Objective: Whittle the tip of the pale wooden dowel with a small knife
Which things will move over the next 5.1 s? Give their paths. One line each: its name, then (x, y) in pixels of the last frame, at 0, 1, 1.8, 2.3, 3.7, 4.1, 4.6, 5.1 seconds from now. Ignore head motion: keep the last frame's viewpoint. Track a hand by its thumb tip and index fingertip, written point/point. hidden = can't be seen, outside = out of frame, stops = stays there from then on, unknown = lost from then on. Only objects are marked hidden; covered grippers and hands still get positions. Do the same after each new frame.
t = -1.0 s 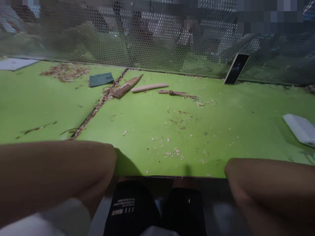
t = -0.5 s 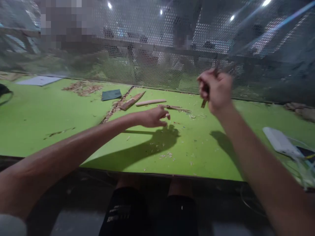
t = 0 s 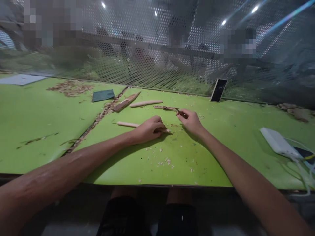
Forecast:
pale wooden dowel: (144, 127) (146, 124) (146, 123) (150, 123) stops
small carving knife: (184, 115) (175, 121) (186, 115) (186, 117) (183, 129) (181, 129) (183, 128) (179, 132)
left hand: (163, 131)/(165, 131) (165, 129)/(167, 128) (165, 127)/(165, 127) (168, 126)/(169, 126) (166, 136)/(167, 134) (167, 136)/(167, 135) (165, 137)/(166, 135) (164, 138)/(165, 135)
right hand: (175, 114)/(176, 117) (170, 122)/(168, 121) (176, 109)/(179, 117) (175, 114)/(179, 121) (172, 133)/(171, 135) (172, 133)/(170, 136) (174, 131)/(173, 133) (169, 136)/(167, 139)

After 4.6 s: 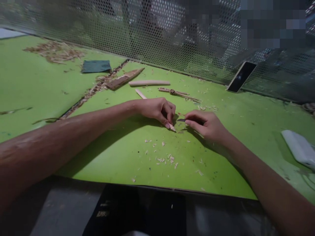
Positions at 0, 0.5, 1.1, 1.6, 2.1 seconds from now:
small carving knife: (195, 121) (188, 125) (189, 123) (191, 124) (192, 125)
right hand: (182, 123)/(181, 124) (176, 127)/(172, 130) (175, 126)/(173, 128) (177, 127)/(175, 130) (180, 128)/(177, 132)

